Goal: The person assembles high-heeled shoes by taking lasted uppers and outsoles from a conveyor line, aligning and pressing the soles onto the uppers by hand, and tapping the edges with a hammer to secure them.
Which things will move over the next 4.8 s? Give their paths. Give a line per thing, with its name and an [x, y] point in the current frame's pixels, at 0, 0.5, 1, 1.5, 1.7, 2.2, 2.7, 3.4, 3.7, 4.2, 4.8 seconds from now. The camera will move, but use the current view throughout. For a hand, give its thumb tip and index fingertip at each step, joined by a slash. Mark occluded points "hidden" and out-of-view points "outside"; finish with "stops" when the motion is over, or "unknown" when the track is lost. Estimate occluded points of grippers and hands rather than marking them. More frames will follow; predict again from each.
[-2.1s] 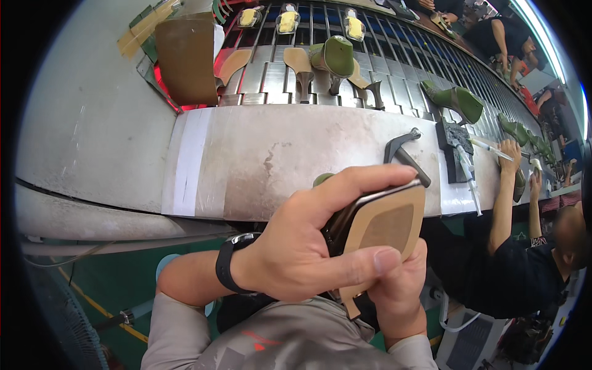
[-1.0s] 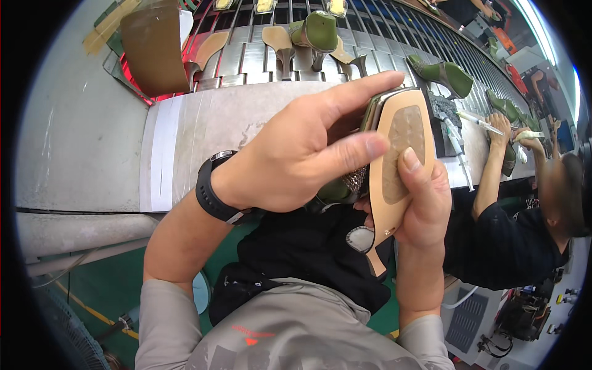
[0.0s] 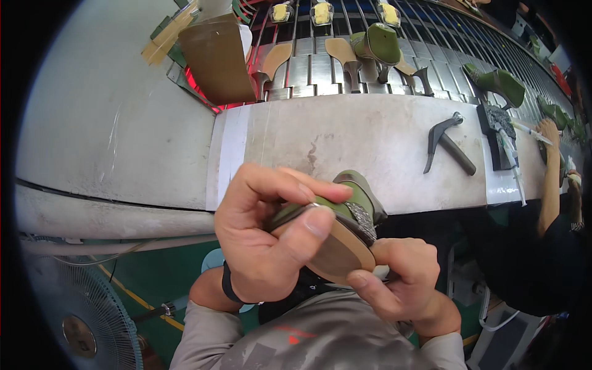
green high-heeled shoe with tan sole: [340, 227] [360, 178] [369, 171] [369, 172] [371, 168] [374, 174] [371, 179] [359, 171] [358, 177] [378, 170] [381, 169]
left hand: [314, 214]/[301, 186] [315, 202]/[307, 178] [344, 197]/[348, 182] [352, 197]/[347, 184] [358, 195]/[349, 183] [410, 138]/[406, 108] [382, 146]/[390, 130] [343, 103]/[389, 135] [373, 112]/[386, 134] [381, 85]/[392, 100] [393, 96]/[394, 109]
right hand: [345, 263]/[360, 259] [362, 207]/[373, 206] [370, 201]/[381, 198] [385, 205]/[398, 195] [385, 200]/[398, 193] [437, 161]/[432, 146] [388, 176]/[389, 151] [378, 179]/[375, 152] [377, 167]/[370, 144] [381, 113]/[403, 128] [391, 134]/[407, 130]

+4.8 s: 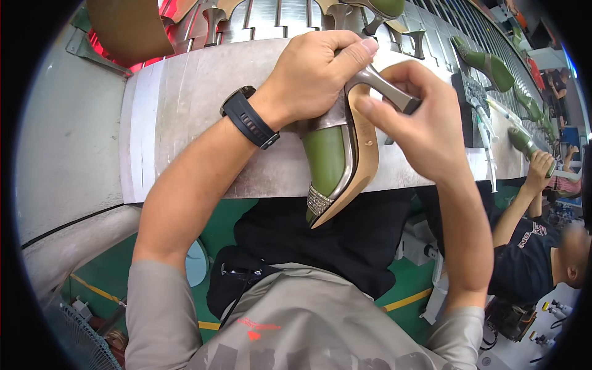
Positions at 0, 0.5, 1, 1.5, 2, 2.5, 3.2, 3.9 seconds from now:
green high-heeled shoe with tan sole: [342, 139] [345, 141] [345, 140] [345, 139] [348, 134] [295, 146] [309, 144] [332, 137]
left hand: [370, 45]/[364, 61] [376, 47]/[365, 60] [371, 41]/[367, 55] [366, 27]/[358, 62] [368, 69]/[354, 45] [288, 176]/[279, 115] [308, 184]/[292, 136] [322, 180]/[325, 128]
right hand: [363, 95]/[381, 91] [349, 100]/[353, 89] [354, 108]/[346, 94] [353, 113]/[349, 99] [344, 104]/[343, 82] [301, 167]/[304, 103] [315, 169]/[314, 118] [336, 160]/[338, 106]

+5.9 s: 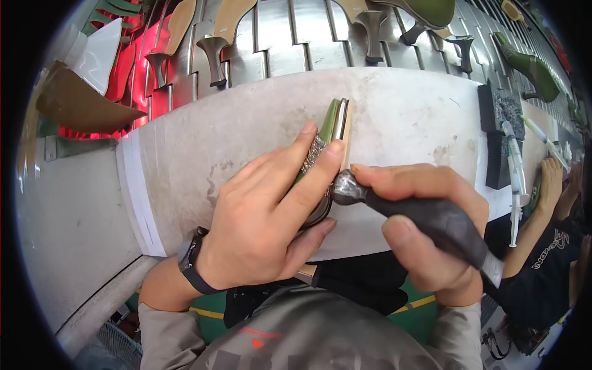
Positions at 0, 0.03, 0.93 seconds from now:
green high-heeled shoe with tan sole: [316, 176] [320, 181] [319, 188]
black shoemaker's hammer: [416, 217] [417, 210] [388, 256]
right hand: [388, 227]/[387, 182] [390, 219]/[385, 176] [370, 268]/[385, 210]

